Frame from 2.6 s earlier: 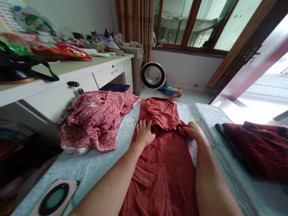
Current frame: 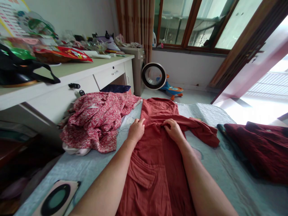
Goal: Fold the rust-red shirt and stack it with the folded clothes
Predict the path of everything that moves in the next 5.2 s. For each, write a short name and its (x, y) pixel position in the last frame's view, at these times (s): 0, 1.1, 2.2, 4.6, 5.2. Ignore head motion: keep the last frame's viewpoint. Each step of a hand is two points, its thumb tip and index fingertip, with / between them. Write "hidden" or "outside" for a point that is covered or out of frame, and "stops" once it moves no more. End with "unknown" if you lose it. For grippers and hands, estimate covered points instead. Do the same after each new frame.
left hand: (142, 125)/(144, 119) (157, 135)/(157, 125) (157, 132)/(156, 123) (154, 131)/(152, 122) (154, 131)/(151, 122)
right hand: (166, 127)/(163, 126) (160, 127)/(158, 125) (177, 113)/(174, 114) (195, 112)/(195, 114) unknown

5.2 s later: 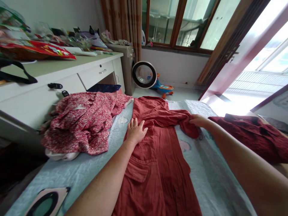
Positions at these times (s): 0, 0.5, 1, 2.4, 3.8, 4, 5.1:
left hand: (146, 128)/(143, 120) (146, 128)/(143, 121) (153, 132)/(157, 126) (150, 135)/(152, 130) (165, 123)/(169, 123) (167, 124)/(169, 124) (170, 127)/(171, 127)

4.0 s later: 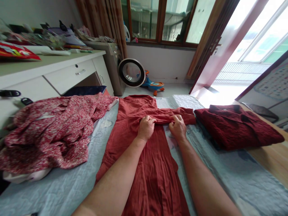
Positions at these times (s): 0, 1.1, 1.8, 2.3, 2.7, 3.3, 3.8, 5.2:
left hand: (154, 122)/(156, 122) (157, 125)/(158, 125) (158, 126)/(159, 127) (159, 128)/(159, 130) (160, 128)/(162, 130) (160, 129)/(164, 128) (160, 129)/(162, 130) (159, 129)/(161, 131)
right hand: (172, 123)/(169, 119) (165, 125)/(163, 125) (170, 124)/(168, 126) (172, 122)/(170, 122) (169, 122)/(168, 120) (170, 120)/(168, 121) (166, 122)/(167, 122) (171, 120)/(171, 122)

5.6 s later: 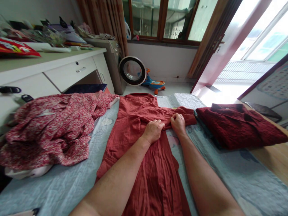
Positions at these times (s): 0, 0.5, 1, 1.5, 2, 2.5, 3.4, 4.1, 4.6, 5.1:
left hand: (160, 127)/(163, 129) (159, 127)/(163, 128) (160, 125)/(163, 126) (160, 124)/(162, 124) (160, 124)/(162, 125) (161, 127)/(164, 129) (160, 125)/(163, 125) (161, 126)/(165, 124) (160, 121)/(162, 122) (162, 123)/(164, 124)
right hand: (173, 117)/(173, 120) (174, 117)/(173, 118) (168, 122)/(169, 123) (169, 124)/(167, 123) (166, 125)/(167, 127) (165, 126)/(165, 126) (166, 126)/(166, 126) (168, 124)/(165, 125) (172, 122)/(169, 121) (180, 118)/(175, 117)

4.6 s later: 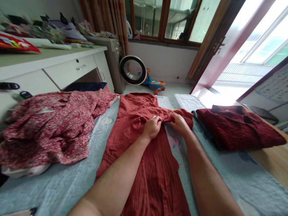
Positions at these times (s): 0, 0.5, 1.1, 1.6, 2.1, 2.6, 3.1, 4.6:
left hand: (160, 121)/(162, 122) (163, 123)/(164, 125) (159, 129)/(164, 130) (161, 130)/(165, 131) (163, 130)/(163, 132) (161, 130)/(157, 126) (161, 130)/(156, 129) (145, 122)/(142, 118)
right hand: (172, 123)/(169, 121) (181, 118)/(176, 117) (189, 120)/(184, 120) (165, 122)/(160, 119) (164, 120)/(168, 114) (156, 119)/(154, 113) (158, 112)/(161, 107) (145, 101)/(144, 101)

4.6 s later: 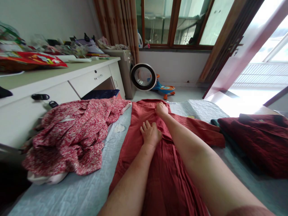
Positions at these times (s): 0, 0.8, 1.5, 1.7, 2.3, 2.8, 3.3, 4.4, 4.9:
rust-red shirt: (158, 147) (158, 147) (158, 147) (158, 146) (158, 147) (158, 150) (158, 148) (158, 162) (157, 168)
left hand: (158, 131)/(154, 126) (158, 131)/(154, 127) (147, 121)/(149, 124) (148, 126)/(147, 124) (149, 128)/(141, 120) (138, 124)/(133, 118) (135, 119)/(137, 116) (140, 194)/(136, 169) outside/(136, 186)
right hand: (157, 108)/(155, 108) (152, 118)/(151, 114) (154, 117)/(153, 115) (154, 117)/(155, 114) (155, 118)/(155, 113) (156, 135)/(156, 129) (156, 136)/(156, 130) (145, 199)/(146, 170) outside/(144, 194)

